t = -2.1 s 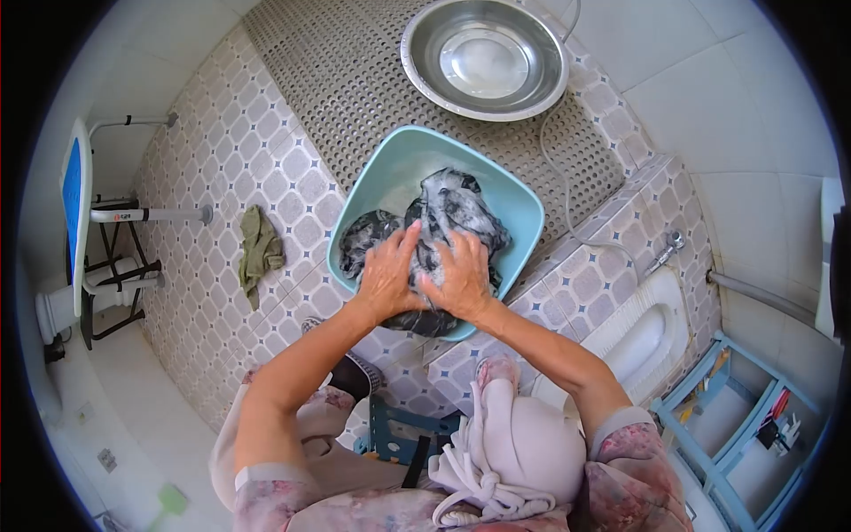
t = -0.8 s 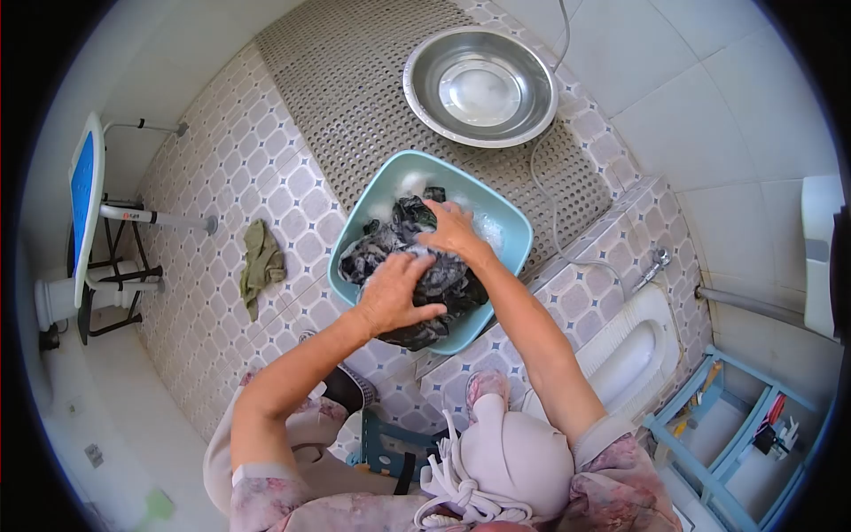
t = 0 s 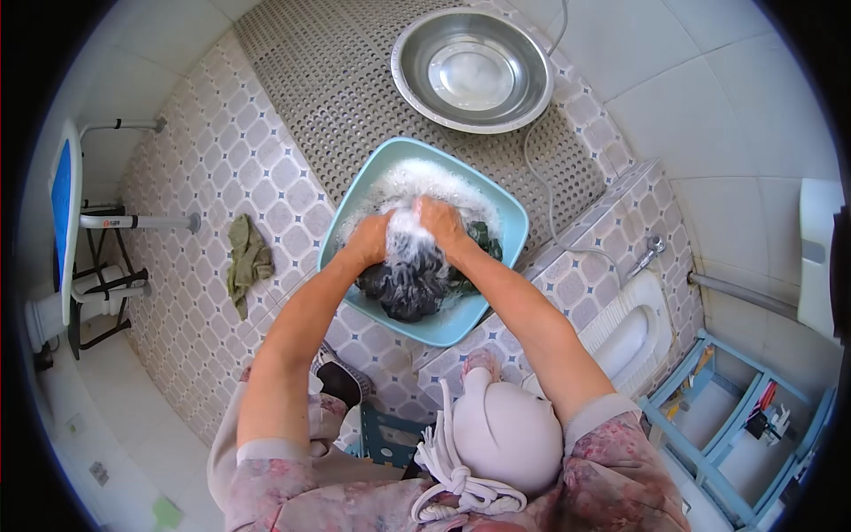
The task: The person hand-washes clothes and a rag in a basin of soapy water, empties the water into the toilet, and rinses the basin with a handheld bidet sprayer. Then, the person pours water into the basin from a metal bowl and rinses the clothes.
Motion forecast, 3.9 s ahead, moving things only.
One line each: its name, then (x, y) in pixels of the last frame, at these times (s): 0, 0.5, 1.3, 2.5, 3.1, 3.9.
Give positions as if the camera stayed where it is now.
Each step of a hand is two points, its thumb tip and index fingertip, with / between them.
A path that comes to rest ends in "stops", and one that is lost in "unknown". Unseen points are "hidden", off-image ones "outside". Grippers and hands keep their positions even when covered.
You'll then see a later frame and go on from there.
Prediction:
bundle of dark wet clothes: (419, 266) (417, 260) (417, 262) (423, 269) (426, 267) (337, 131)
left hand: (402, 241)/(399, 214) (390, 258)/(385, 233) (414, 295)/(401, 245) (390, 260)/(363, 261) (385, 249)/(393, 238) (288, 117)/(300, 124)
right hand: (418, 207)/(422, 211) (430, 180)/(424, 171) (416, 267)/(421, 255) (414, 215)/(438, 188) (427, 224)/(413, 202) (335, 96)/(342, 74)

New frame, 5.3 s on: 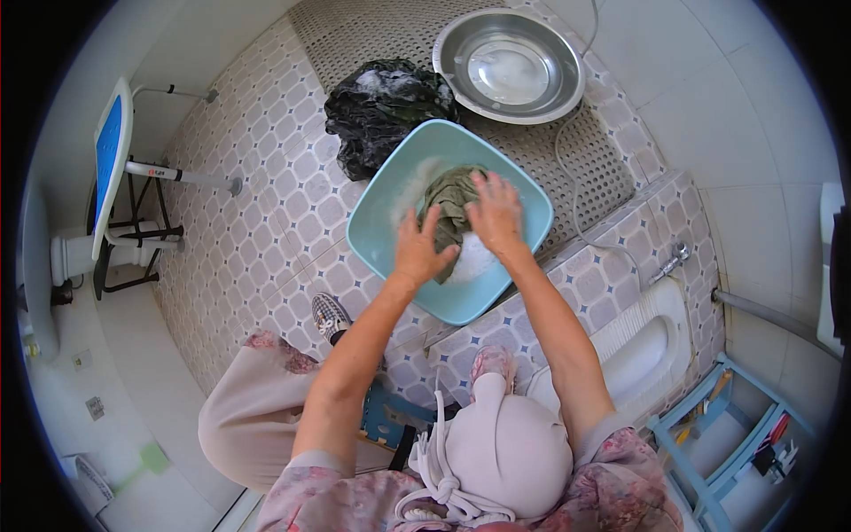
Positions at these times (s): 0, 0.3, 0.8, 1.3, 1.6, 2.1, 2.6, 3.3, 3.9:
olive green rag: (452, 210) (444, 203) (455, 247) (431, 220) (426, 260) (450, 238) (414, 269) (452, 214) (426, 234)
left hand: (454, 248)/(432, 207) (421, 255)/(418, 221) (429, 260)/(423, 247) (420, 234)/(411, 238) (414, 230)/(425, 235) (412, 229)/(424, 230) (413, 241)/(429, 242) (418, 246)/(401, 232) (405, 245)/(415, 243)
right hand: (471, 207)/(476, 179) (474, 210)/(467, 183) (470, 249)/(467, 246) (453, 233)/(454, 205) (396, 284)/(399, 277) (459, 201)/(462, 200) (388, 286)/(395, 274) (483, 219)/(482, 202) (397, 259)/(399, 255)

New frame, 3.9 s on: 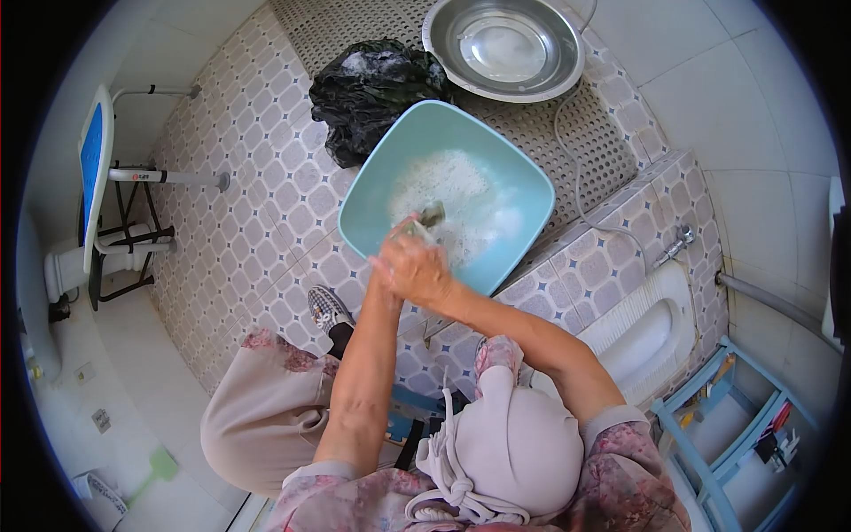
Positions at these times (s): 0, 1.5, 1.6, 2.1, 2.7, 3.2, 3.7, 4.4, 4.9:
olive green rag: (422, 226) (439, 219) (432, 204) (442, 204) (403, 235) (430, 237) (430, 235) (448, 244) (434, 215)
left hand: (400, 234)/(411, 231) (402, 204)/(397, 201) (385, 191)/(385, 186) (425, 264)/(427, 251) (402, 210)/(416, 215) (426, 214)/(440, 210) (407, 209)/(419, 210) (440, 267)/(440, 255) (414, 217)/(388, 200)
right hand: (392, 251)/(394, 246) (453, 182)/(457, 173) (453, 169)/(454, 157) (499, 232)/(494, 213) (403, 254)/(396, 242) (428, 208)/(435, 215) (438, 199)/(447, 201) (479, 246)/(475, 245) (450, 227)/(450, 199)

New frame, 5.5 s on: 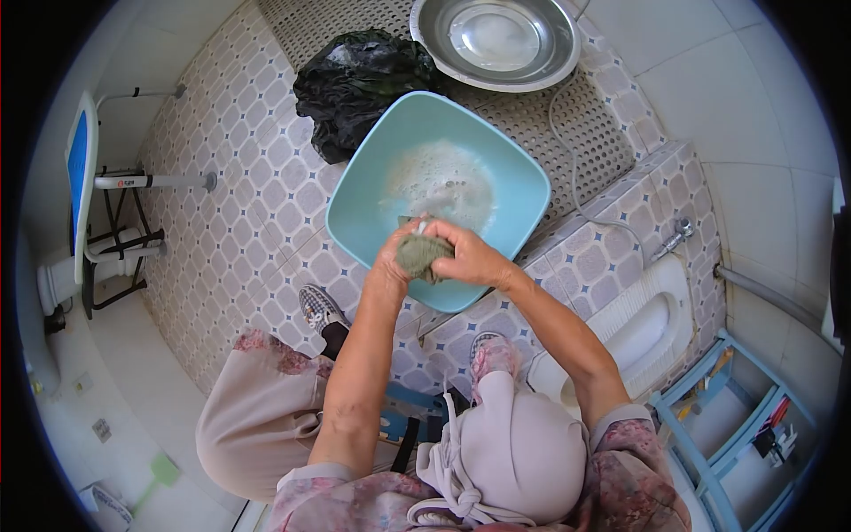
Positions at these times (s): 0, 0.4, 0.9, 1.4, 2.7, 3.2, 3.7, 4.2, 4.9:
olive green rag: (423, 253) (440, 236) (431, 217) (434, 226) (422, 219) (423, 207) (360, 192) (365, 165) (405, 113)
light blue plastic basin: (439, 199) (439, 199) (439, 199) (439, 199) (439, 199) (439, 199) (439, 199) (433, 219) (550, 260)
left hand: (411, 208)/(437, 216) (424, 238)/(456, 216) (461, 231)/(458, 224) (449, 239)/(449, 231) (439, 235)/(410, 213) (393, 185)/(404, 186) (340, 174)/(347, 162) (355, 139)/(369, 129) (354, 60)/(390, 53)
right hand: (436, 264)/(422, 248) (442, 212)/(423, 198) (421, 206)/(410, 205) (427, 202)/(415, 191) (422, 201)/(422, 195) (442, 176)/(426, 161) (542, 159)/(542, 131) (530, 216)/(529, 214) (603, 351)/(598, 339)

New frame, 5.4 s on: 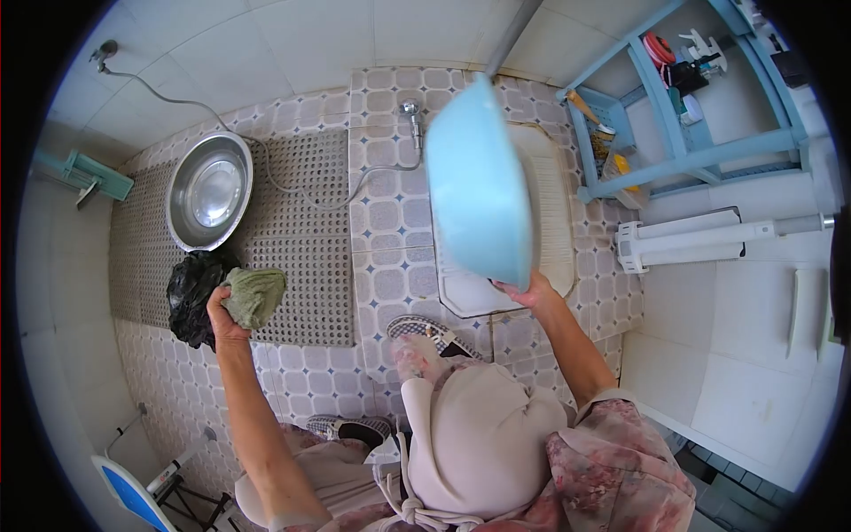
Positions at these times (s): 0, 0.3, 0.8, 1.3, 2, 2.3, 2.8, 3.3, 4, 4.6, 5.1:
olive green rag: (254, 295) (274, 315) (302, 322) (300, 298) stops
light blue plastic basin: (481, 189) (539, 194) (492, 177) (512, 189) (505, 178) (468, 170) (424, 177) (416, 179) (421, 191) (420, 197) (417, 198)
chrome handheld bidet sprayer: (414, 121) (414, 121) (414, 121) (414, 121) (371, 141) (369, 92) (368, 179) (371, 180) (409, 189) (372, 209) (358, 199)
left hand: (225, 290)/(239, 272) (252, 305)/(265, 292) (301, 292)/(285, 282) (412, 152)/(400, 144) (370, 125)/(369, 124) (343, 113)/(355, 114) (353, 189)/(358, 193) (379, 207)/(365, 190) (396, 213)/(386, 206) (353, 225)/(355, 219) (346, 226)/(346, 217)
right hand: (509, 262)/(499, 260) (513, 261)/(494, 259) (510, 252)/(505, 250) (539, 257)/(541, 249) (551, 238)/(548, 233) (527, 227)/(523, 224) (496, 216)/(491, 213) (490, 219)/(486, 214) (496, 225)/(492, 225) (407, 257)/(385, 237) (453, 248)/(455, 245)

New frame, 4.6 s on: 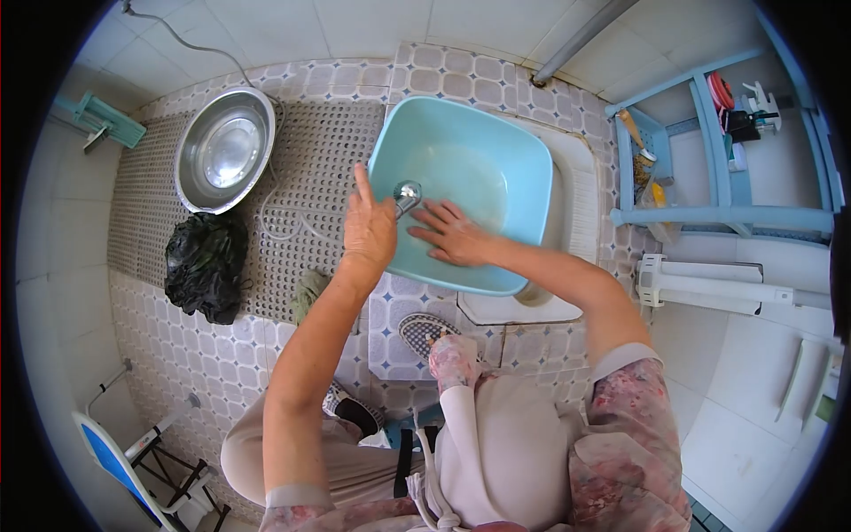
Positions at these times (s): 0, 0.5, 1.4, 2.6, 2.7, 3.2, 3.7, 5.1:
light blue plastic basin: (459, 194) (455, 196) (455, 194) (603, 194) (605, 188) (473, 174) (468, 163) (468, 163)
chrome handheld bidet sprayer: (404, 198) (390, 185) (392, 181) (383, 139) (384, 144) (377, 156) (466, 190) (414, 182)
left hand: (382, 213)/(384, 206) (374, 213)/(374, 202) (377, 212)/(376, 198) (386, 182)/(373, 177) (379, 182)/(366, 172) (369, 186)/(359, 158) (448, 211)/(447, 186) (389, 211)/(392, 190)
right hand: (432, 254)/(412, 229) (480, 251)/(482, 248) (528, 182)/(528, 164) (565, 245)/(532, 246) (569, 247)/(540, 241) (537, 230)/(538, 220) (482, 193)/(475, 183) (395, 156)/(388, 166)

